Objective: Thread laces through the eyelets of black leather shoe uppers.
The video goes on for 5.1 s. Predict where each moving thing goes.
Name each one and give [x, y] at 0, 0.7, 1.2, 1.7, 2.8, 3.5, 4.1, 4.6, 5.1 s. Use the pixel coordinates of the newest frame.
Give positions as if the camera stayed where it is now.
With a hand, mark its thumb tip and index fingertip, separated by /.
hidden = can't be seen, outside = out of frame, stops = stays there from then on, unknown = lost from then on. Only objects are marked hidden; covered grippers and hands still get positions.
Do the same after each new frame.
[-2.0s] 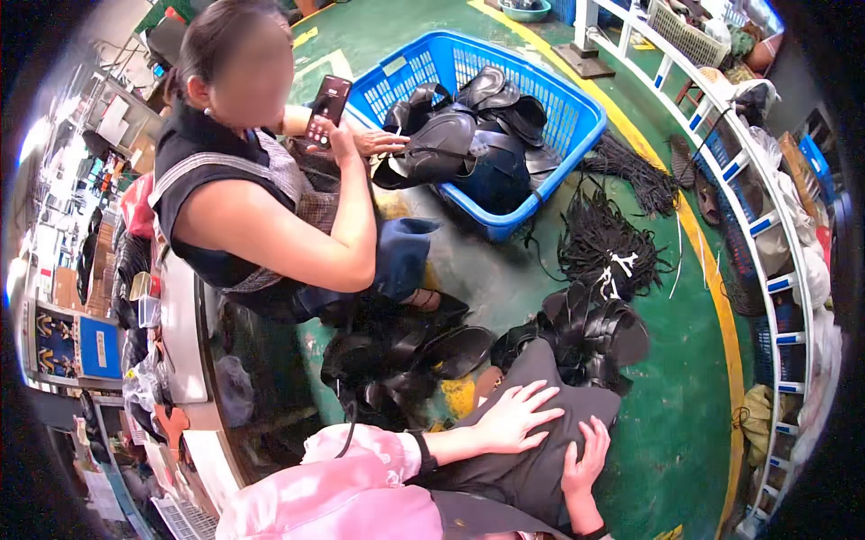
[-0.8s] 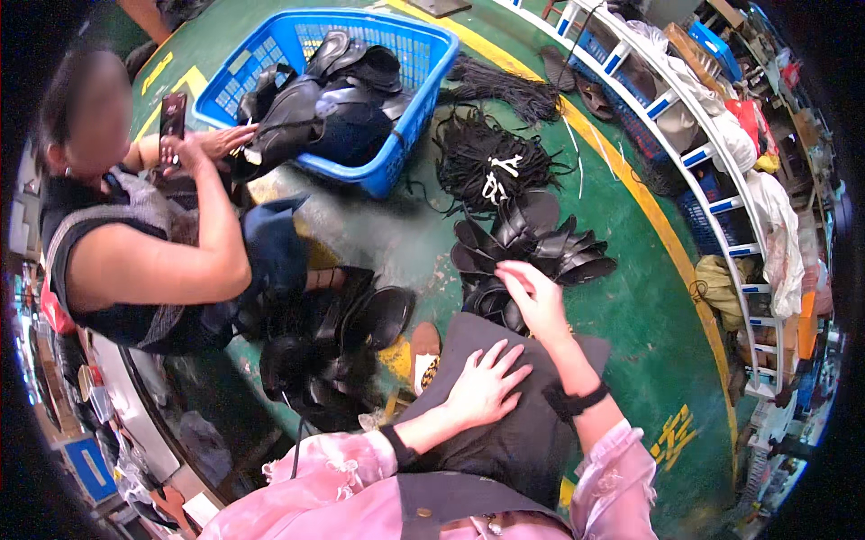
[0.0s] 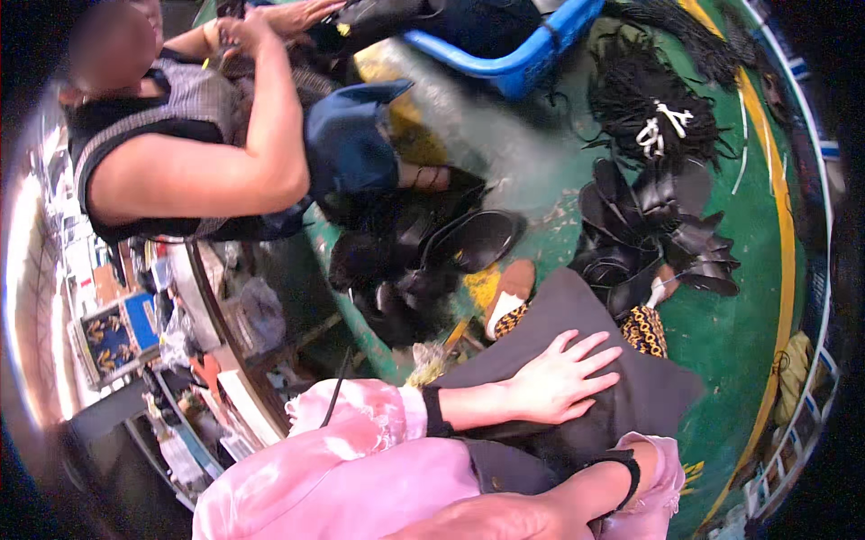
bundle of black leather shoe uppers: [416, 259] [416, 259] [416, 259] [416, 259] [400, 269] [411, 325] [495, 337] [528, 400] [521, 385]
thin black lace: hidden hidden hidden hidden [362, 305] [396, 365] [522, 357] [519, 448] [504, 420]
right hand: outside outside outside outside [442, 411]/[441, 395] [439, 394]/[458, 355] [554, 420]/[585, 376] [557, 475]/[576, 440] [575, 453]/[579, 429]

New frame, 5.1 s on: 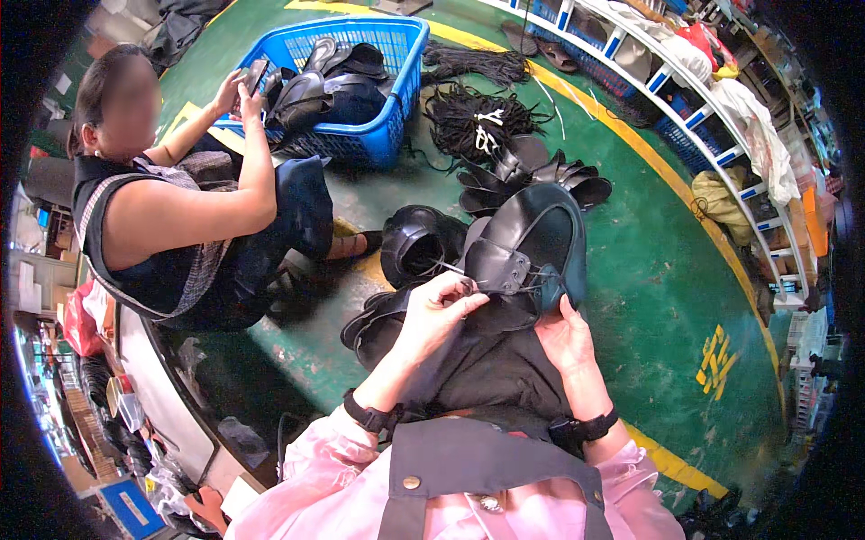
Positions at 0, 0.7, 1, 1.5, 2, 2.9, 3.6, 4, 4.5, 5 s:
bundle of black leather shoe uppers: [480, 263] [490, 272] [497, 276] [494, 266] [482, 262] [450, 258] [476, 260] [480, 262] [473, 266] [464, 275]
thin black lace: [487, 286] [417, 332] [421, 372] [510, 293] [485, 296] [466, 288] [451, 276] [451, 278] [470, 303] [417, 333]
left hand: [478, 297]/[477, 293] [382, 358]/[379, 365] [364, 405]/[359, 407] [485, 334]/[475, 332] [460, 312]/[455, 317] [429, 288]/[433, 278] [379, 251]/[391, 265] [416, 292]/[422, 278] [452, 310]/[456, 301] [305, 449]/[327, 449]
right hand: [565, 295]/[552, 282] [553, 293]/[546, 276] [551, 297]/[550, 276] [555, 295]/[578, 266] [498, 299]/[500, 285] [507, 307]/[509, 303] [489, 291]/[497, 274] [476, 311]/[498, 289] [488, 323]/[493, 292] [491, 320]/[492, 294]

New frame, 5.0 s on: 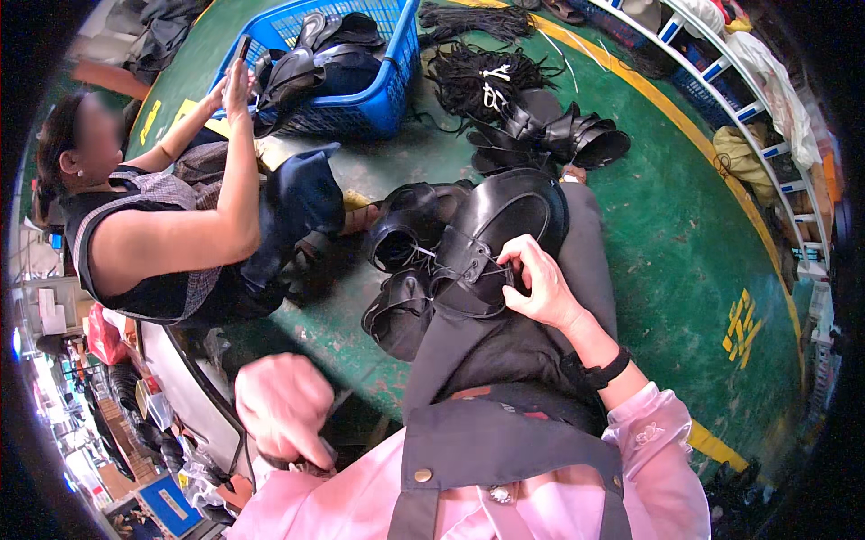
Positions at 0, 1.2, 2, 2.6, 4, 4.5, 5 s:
bundle of black leather shoe uppers: [466, 250] [451, 258] [444, 257] [457, 264] [431, 268] [379, 277] [375, 291]
thin black lace: [419, 317] [443, 334] [336, 452] hidden hidden hidden hidden
thin black lace: hidden hidden hidden hidden [392, 295] [381, 301] [328, 309]
left hand: [303, 448]/[328, 445] [416, 509]/[422, 496] outside [325, 422]/[331, 429] [403, 331]/[399, 315] [402, 339]/[403, 323] [348, 341]/[345, 326]
right hand: [508, 291]/[508, 263] [491, 298]/[496, 266] [497, 296]/[496, 266] [491, 289]/[492, 264] [516, 283]/[506, 277] [430, 264]/[425, 246] [406, 263]/[442, 244]

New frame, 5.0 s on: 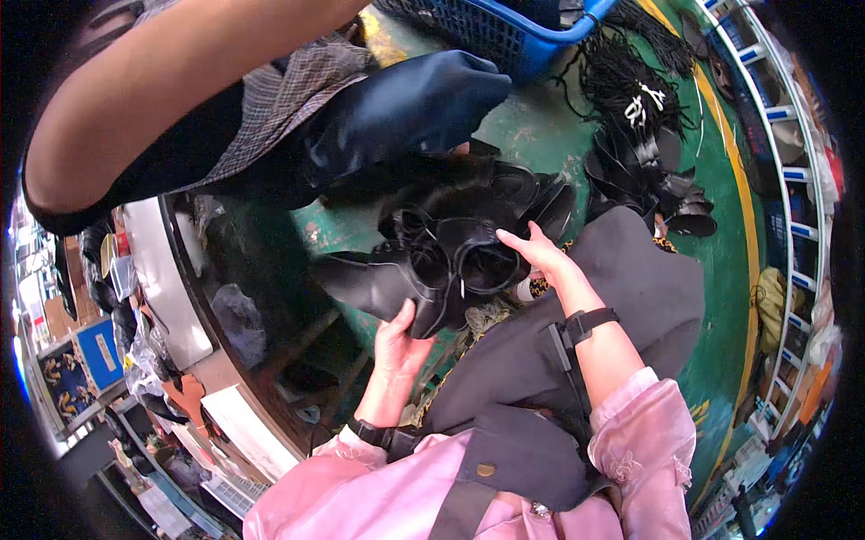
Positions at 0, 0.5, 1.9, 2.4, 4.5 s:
bundle of black leather shoe uppers: [453, 250] [453, 285] [650, 390] [645, 363] [660, 368]
thin black lace: [395, 251] [525, 307] [637, 333] [609, 303] [655, 300]
left hand: [407, 302]/[406, 280] [491, 410]/[493, 362] [582, 383]/[597, 334] [566, 346]/[569, 318] [464, 267]/[470, 259]
right hand: [498, 234]/[530, 227] [458, 236]/[464, 184] [664, 463]/[662, 455] [616, 344]/[633, 319] [662, 334]/[673, 326]

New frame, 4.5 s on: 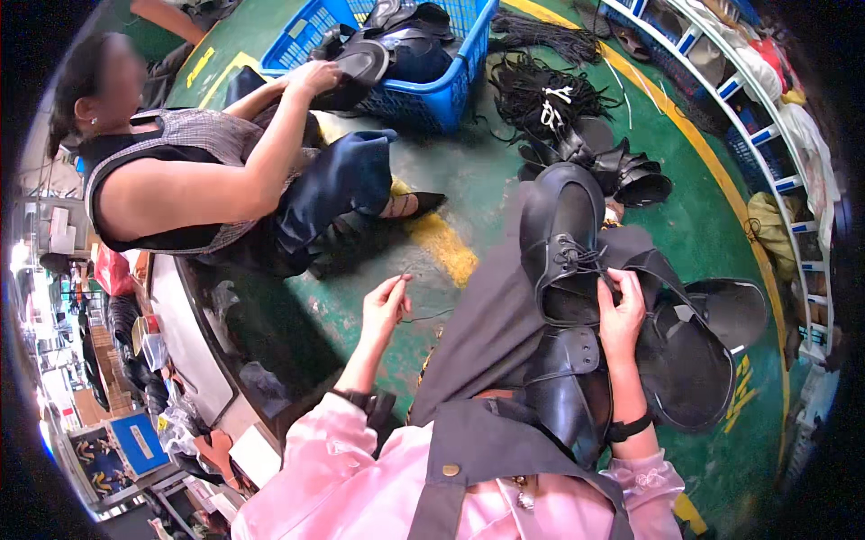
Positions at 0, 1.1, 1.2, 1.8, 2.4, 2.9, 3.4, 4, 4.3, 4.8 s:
thin black lace: [578, 256] [582, 259] [577, 251] [597, 271] [572, 255] [575, 310] [590, 317] [584, 258] [567, 254] [417, 353]
left hand: [406, 288]/[413, 282] [561, 265]/[561, 256] [558, 258]/[558, 252] [503, 190]/[497, 137] [545, 282]/[563, 270] [503, 390]/[518, 377] [532, 426]/[524, 422] [560, 276]/[561, 266] [516, 265]/[516, 271] [137, 433]/[148, 431]
right hand: [602, 285]/[609, 273] [590, 292]/[596, 270] [588, 292]/[593, 271] [583, 292]/[590, 275] [594, 286]/[597, 272] [590, 296]/[591, 279] [586, 293]/[589, 281] [594, 290]/[597, 282] [602, 285]/[604, 278] [599, 283]/[602, 276]

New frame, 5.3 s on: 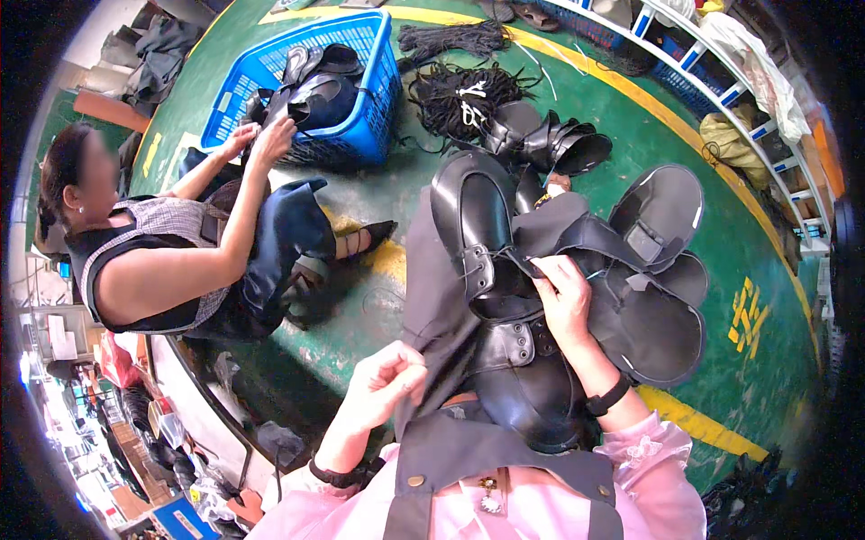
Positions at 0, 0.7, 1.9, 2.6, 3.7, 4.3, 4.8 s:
bundle of black leather shoe uppers: [574, 290] [573, 296] [574, 290] [607, 271] [570, 264] [565, 274] [560, 290]
thin black lace: [453, 310] [468, 289] [465, 288] [316, 312] [369, 301] hidden hidden
left hand: [403, 368]/[398, 363] [428, 323]/[428, 309] [421, 335]/[424, 338] [310, 344]/[310, 336] [399, 349]/[390, 329] [423, 297]/[431, 283] [518, 231]/[528, 217]
right hand: [540, 275]/[538, 259] [540, 291]/[535, 271] [545, 268]/[547, 257] [645, 229]/[638, 225] [611, 230]/[604, 226] [572, 236]/[567, 238] [499, 290]/[501, 279]

